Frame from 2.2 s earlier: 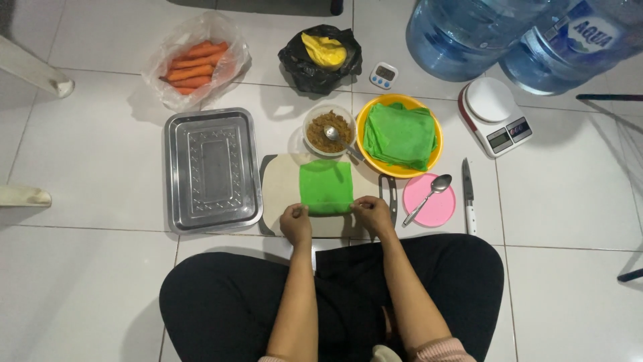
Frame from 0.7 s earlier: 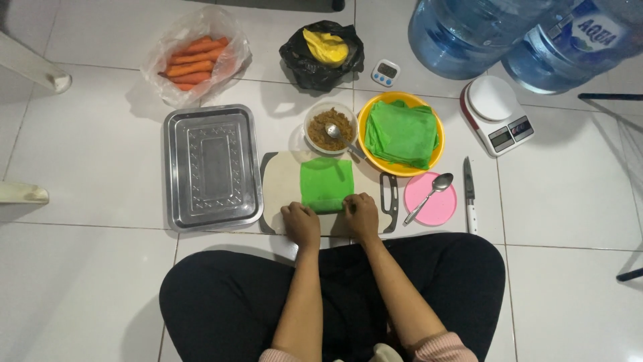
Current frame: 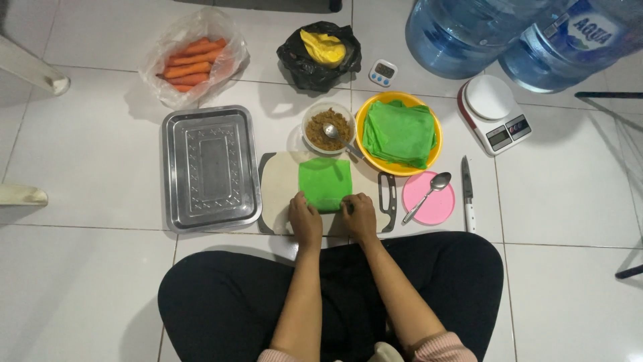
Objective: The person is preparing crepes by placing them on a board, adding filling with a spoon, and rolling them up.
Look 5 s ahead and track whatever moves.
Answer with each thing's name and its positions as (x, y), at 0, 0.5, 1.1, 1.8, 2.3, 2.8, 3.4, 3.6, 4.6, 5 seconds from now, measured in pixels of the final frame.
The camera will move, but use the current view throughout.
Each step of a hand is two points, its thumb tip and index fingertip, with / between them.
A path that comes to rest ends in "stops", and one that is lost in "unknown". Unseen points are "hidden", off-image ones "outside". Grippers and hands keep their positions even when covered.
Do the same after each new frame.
metal filling spoon: (341, 141) (341, 141) (341, 141) (341, 141) (341, 141) (341, 141) (341, 141) (341, 141) (341, 212) (344, 210)
left hand: (309, 208)/(303, 195) (305, 212)/(305, 204) (302, 210)/(300, 201) (303, 218)/(301, 212) (302, 218)/(299, 214) (311, 219)/(308, 213) (317, 220)/(315, 210) (318, 222)/(315, 215) (309, 219)/(309, 213) (312, 219)/(313, 212)
right hand: (342, 205)/(344, 201) (350, 210)/(346, 196) (354, 205)/(352, 195) (358, 211)/(352, 208) (341, 200)/(337, 195) (307, 192)/(311, 189) (319, 188)/(320, 186) (339, 177)/(344, 172) (364, 212)/(361, 208) (368, 210)/(366, 207)

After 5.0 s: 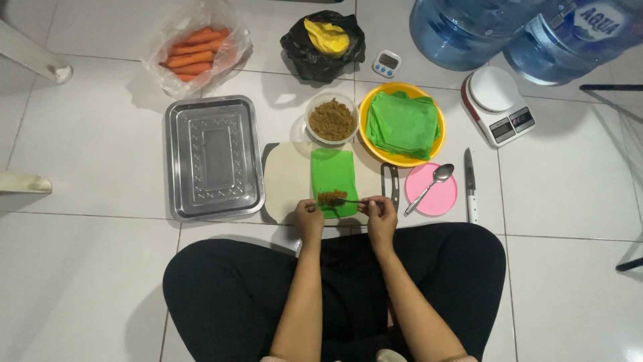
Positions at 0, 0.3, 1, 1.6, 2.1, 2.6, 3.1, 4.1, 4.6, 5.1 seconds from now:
metal filling spoon: (348, 201) (350, 200) (344, 135) stops
left hand: (315, 210)/(316, 204) (317, 209)/(317, 204) (324, 210)/(324, 207) (321, 216)/(324, 211) (322, 216)/(323, 211) (334, 215)/(337, 209) (341, 221)/(339, 214) (325, 208)/(325, 206) (331, 210)/(330, 207) (333, 215)/(335, 210)
right hand: (372, 201)/(370, 199) (375, 200)/(373, 198) (369, 145)/(371, 148) (319, 168)/(322, 162) (325, 160)/(325, 158) (353, 179)/(355, 176) (339, 177)/(342, 173) (355, 200)/(356, 196) (339, 204)/(334, 198) (346, 171)/(348, 161)

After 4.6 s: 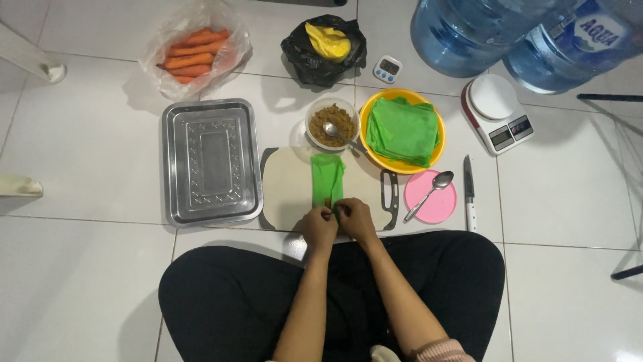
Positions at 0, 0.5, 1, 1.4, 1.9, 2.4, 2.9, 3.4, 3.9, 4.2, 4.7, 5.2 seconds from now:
left hand: (331, 216)/(330, 213) (333, 221)/(334, 216) (336, 225)/(336, 219) (325, 216)/(325, 212) (317, 217)/(315, 213) (317, 217)/(312, 209) (317, 216)/(312, 209) (317, 229)/(320, 218) (314, 211)/(316, 208) (315, 202)/(317, 199) (318, 201)/(318, 198) (319, 212)/(316, 196)
right hand: (340, 210)/(334, 204) (347, 177)/(348, 167) (338, 165)/(338, 159) (355, 187)/(355, 184) (339, 179)/(344, 183) (328, 168)/(328, 160) (342, 165)/(345, 157) (347, 223)/(340, 213) (344, 210)/(344, 205) (346, 201)/(344, 195) (345, 198)/(344, 196) (341, 209)/(338, 199)

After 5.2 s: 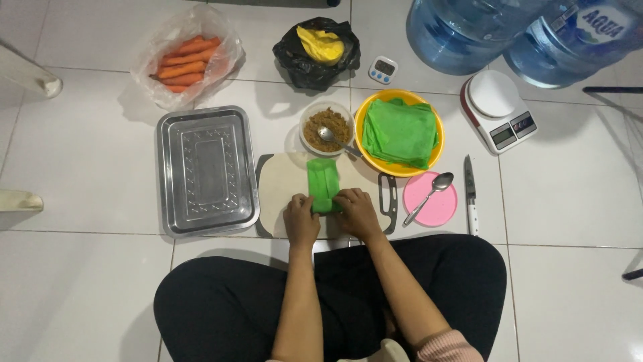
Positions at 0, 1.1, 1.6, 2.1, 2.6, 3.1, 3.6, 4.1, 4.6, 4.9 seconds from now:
green crepe: (323, 187) (323, 183) (325, 191) (323, 191) (325, 190) (325, 189) (326, 197) (325, 197) (327, 196) (328, 204)

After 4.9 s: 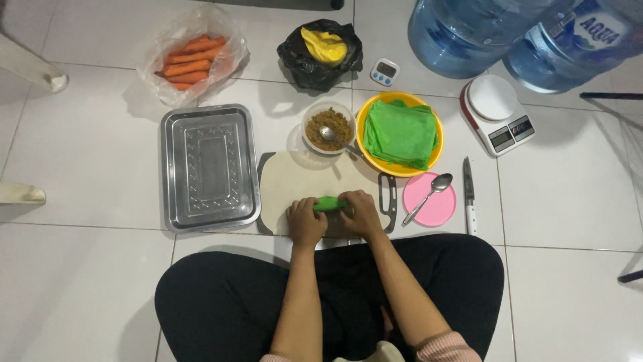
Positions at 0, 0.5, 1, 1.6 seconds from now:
left hand: (318, 214)/(318, 203) (314, 202)/(307, 188) (320, 209)/(316, 193) (325, 214)/(323, 202)
right hand: (342, 212)/(339, 200) (345, 201)/(339, 189) (343, 200)/(338, 185) (334, 216)/(328, 200)

